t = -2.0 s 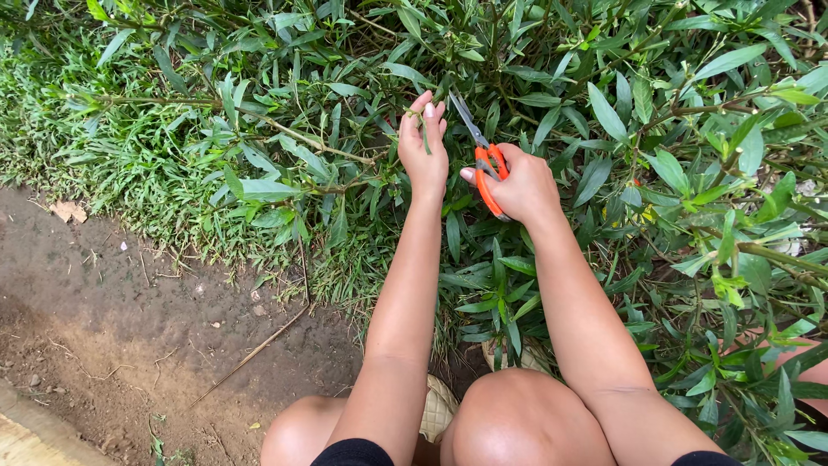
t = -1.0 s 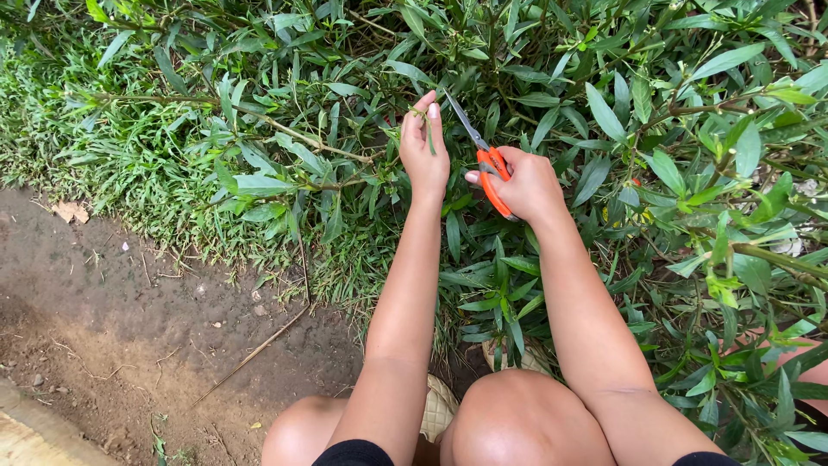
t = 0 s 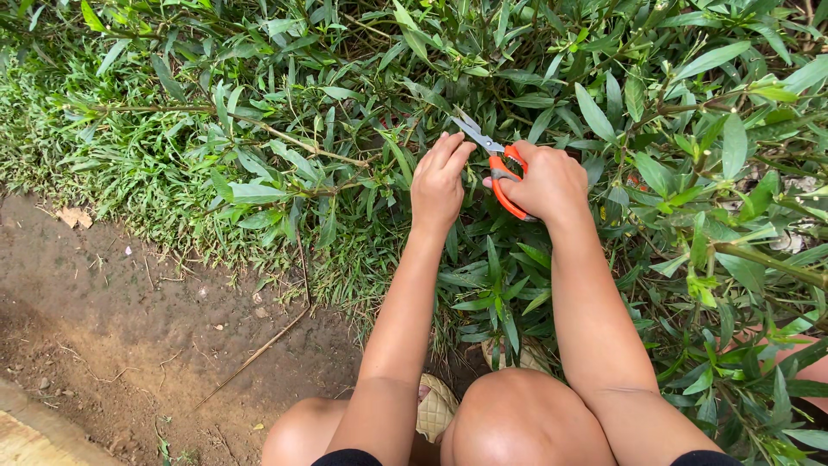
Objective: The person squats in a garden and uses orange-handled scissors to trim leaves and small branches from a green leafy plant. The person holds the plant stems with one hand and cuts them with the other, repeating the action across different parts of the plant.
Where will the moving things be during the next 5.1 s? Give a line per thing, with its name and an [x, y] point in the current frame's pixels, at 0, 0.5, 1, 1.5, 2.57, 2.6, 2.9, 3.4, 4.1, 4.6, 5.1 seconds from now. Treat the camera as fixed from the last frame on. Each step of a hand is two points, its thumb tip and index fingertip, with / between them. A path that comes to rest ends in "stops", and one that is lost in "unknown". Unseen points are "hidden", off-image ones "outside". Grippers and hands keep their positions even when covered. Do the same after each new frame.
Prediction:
orange-handled scissors: [498, 155] [498, 154] [480, 143] [480, 169] [470, 184] [469, 184] [462, 181] [475, 177] [465, 184] stops
bunch of green leaf clippings: [444, 153] [448, 157] [325, 218] [370, 155] hidden hidden hidden hidden [371, 114] [388, 119] [409, 119]
left hand: [455, 163]/[468, 144] [440, 158]/[450, 127] [348, 202]/[314, 214] [375, 127]/[363, 110] [386, 142]/[377, 136] [387, 141]/[378, 135] [392, 139]/[381, 132] [382, 113]/[373, 105] [382, 124]/[375, 109] [391, 128]/[383, 112] [391, 129]/[371, 104]
right hand: [495, 182]/[517, 162] [483, 177]/[512, 166] [465, 176]/[488, 145] [479, 209]/[472, 162] [471, 206]/[455, 187] [469, 205]/[453, 188] [461, 203]/[447, 188] [492, 201]/[456, 183] [496, 198]/[445, 196] [500, 198]/[446, 201] [483, 202]/[449, 197]

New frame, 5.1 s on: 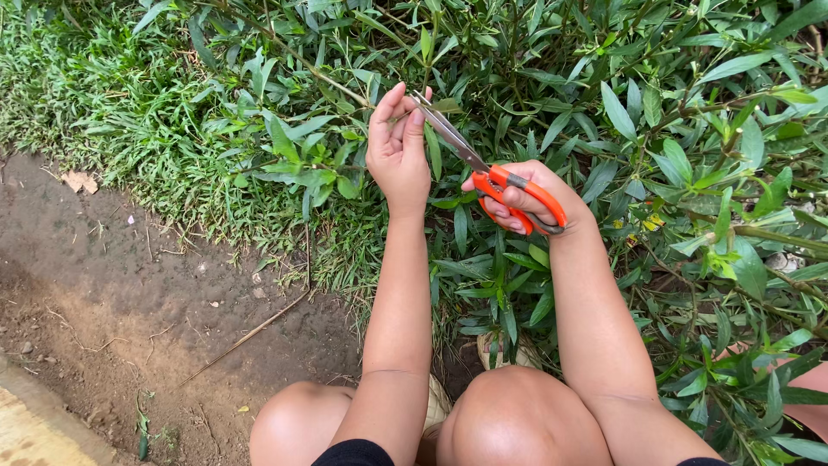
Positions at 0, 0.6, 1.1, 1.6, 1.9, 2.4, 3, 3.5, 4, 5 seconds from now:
orange-handled scissors: [490, 175] [576, 128] [633, 107] [643, 105] [615, 122] [608, 125] [603, 127] [616, 123] [583, 123] [574, 128]
bunch of green leaf clippings: [437, 107] [351, 90] hidden hidden hidden hidden hidden hidden hidden hidden
small leafy sprig clippings: hidden hidden hidden hidden hidden hidden [543, 60] [491, 70] [515, 30] [506, 47]
left hand: [419, 116]/[401, 90] [424, 107]/[347, 106] [620, 29]/outside [609, 23]/outside [580, 25]/outside [572, 52]/[572, 41] [560, 63]/[549, 48] [511, 62]/[498, 48] [535, 24]/[522, 16] [531, 47]/[528, 44]
right hand: [508, 194]/[470, 189] [588, 164]/[546, 141] [602, 112]/[616, 105] [605, 131]/[648, 120] [596, 138]/[608, 125] [592, 137]/[590, 134] [583, 142]/[589, 137] [598, 135]/[597, 137] [567, 139]/[571, 123] [560, 143]/[557, 134]

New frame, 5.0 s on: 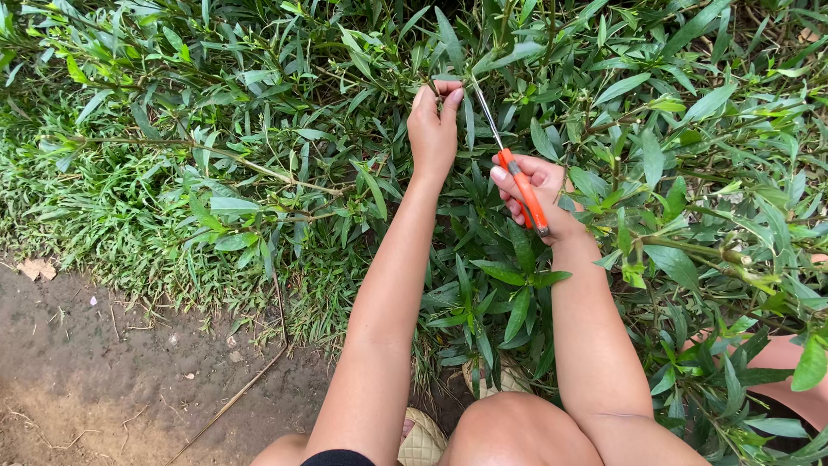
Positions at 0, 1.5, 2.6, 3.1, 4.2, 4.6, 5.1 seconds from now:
orange-handled scissors: [505, 158] [495, 168] [492, 178] [485, 178] [481, 174] [528, 171] [704, 182]
small leafy sprig clippings: [435, 93] [427, 99] [416, 125] [407, 124] [426, 105] hidden hidden
left hand: [457, 91]/[454, 89] [442, 103]/[441, 101] [432, 121]/[428, 110] [420, 127]/[418, 116] [434, 116]/[424, 104] [525, 106]/[502, 66] [627, 90]/[633, 49]
right hand: [494, 173]/[492, 164] [487, 186]/[486, 179] [483, 199]/[486, 181] [475, 197]/[481, 187] [468, 194]/[475, 183] [512, 210]/[520, 171] [669, 213]/[697, 171]

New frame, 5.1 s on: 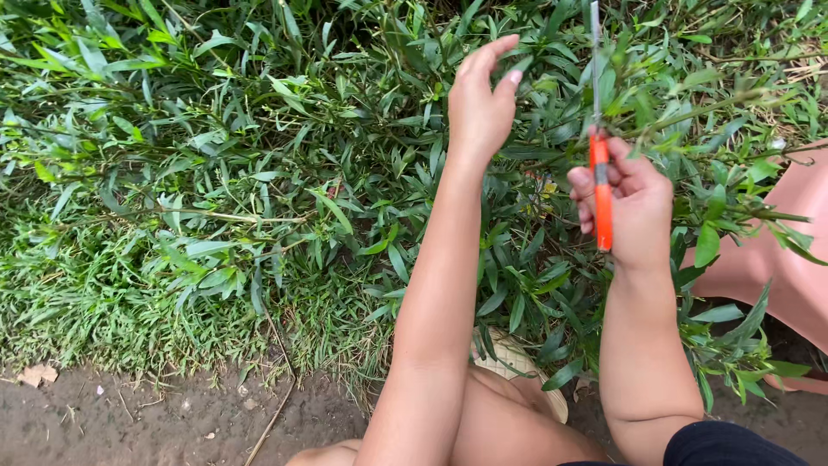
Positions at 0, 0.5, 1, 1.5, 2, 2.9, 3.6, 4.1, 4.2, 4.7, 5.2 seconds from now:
orange-handled scissors: [598, 140] [647, 162] [672, 189] [670, 142] [614, 141] [586, 159] [591, 166] [582, 173] [573, 180] [558, 199] [556, 198]
left hand: [517, 74]/[512, 37] [608, 157]/[602, 132] [621, 119]/[592, 40] [666, 111]/[694, 69] [532, 86]/[551, 61] [716, 119]/[723, 104] [576, 129]/[568, 94] [537, 120]/[528, 74] [528, 125]/[520, 74] [502, 127]/[489, 84] [541, 126]/[536, 121]
right hand: [574, 174]/[593, 132] [629, 194]/[641, 145] [663, 235]/[650, 172] [642, 147]/[659, 126] [597, 147]/[606, 133] [586, 155]/[567, 163] [585, 163]/[569, 171] [579, 175]/[561, 180] [567, 184]/[554, 187] [552, 202]/[544, 210] [546, 199]/[541, 210]

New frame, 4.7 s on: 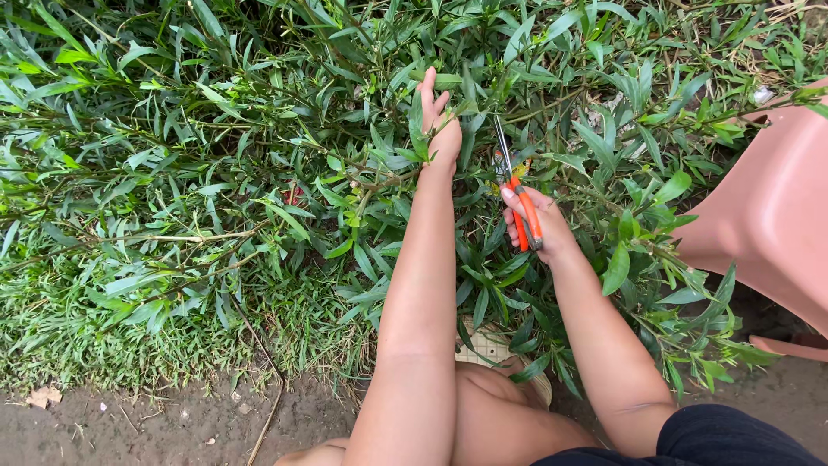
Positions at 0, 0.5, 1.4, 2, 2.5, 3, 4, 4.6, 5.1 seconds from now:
orange-handled scissors: [514, 185] [510, 186] [495, 180] [498, 178] [498, 163] [509, 168] [504, 163] [493, 174] [490, 172]
left hand: [451, 114]/[429, 69] [492, 106]/[486, 102] [456, 96]/[458, 100] [448, 103]/[453, 103] [451, 109]/[455, 107] [451, 101]/[455, 105] [452, 98]/[457, 102] [447, 94]/[452, 98] [449, 96]/[451, 99]
right hand: [506, 191]/[502, 198] [498, 189]/[497, 199] [481, 191]/[485, 185] [485, 190]/[490, 181] [484, 182]/[499, 176] [495, 191]/[514, 178] [489, 177]/[499, 166] [476, 193]/[497, 172] [474, 193]/[490, 181]

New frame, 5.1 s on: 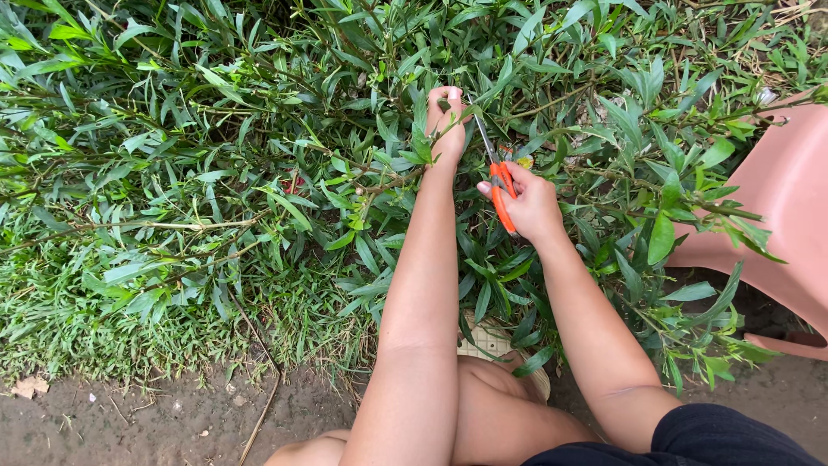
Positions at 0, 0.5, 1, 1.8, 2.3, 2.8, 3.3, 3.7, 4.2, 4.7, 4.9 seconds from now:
orange-handled scissors: [495, 167] [501, 170] [504, 183] [528, 161] [516, 153] [516, 155] [536, 126] [522, 153] [510, 139] [517, 148] [518, 145]
left hand: [454, 90]/[455, 92] [453, 89]/[456, 93] [453, 89]/[455, 93] [453, 87]/[456, 92] [457, 93]/[459, 98] [488, 89]/[476, 95] [492, 86]/[484, 96] [489, 84]/[482, 94] [497, 87]/[486, 78] [490, 81]/[478, 57] [482, 80]/[481, 61]
right hand: [480, 187]/[495, 176] [485, 189]/[498, 171] [495, 187]/[501, 208] [520, 168]/[513, 177] [505, 156]/[514, 176] [504, 166]/[503, 164] [522, 128]/[520, 135] [506, 159]/[511, 159] [494, 153]/[505, 146] [505, 165]/[510, 154] [501, 160]/[512, 152]

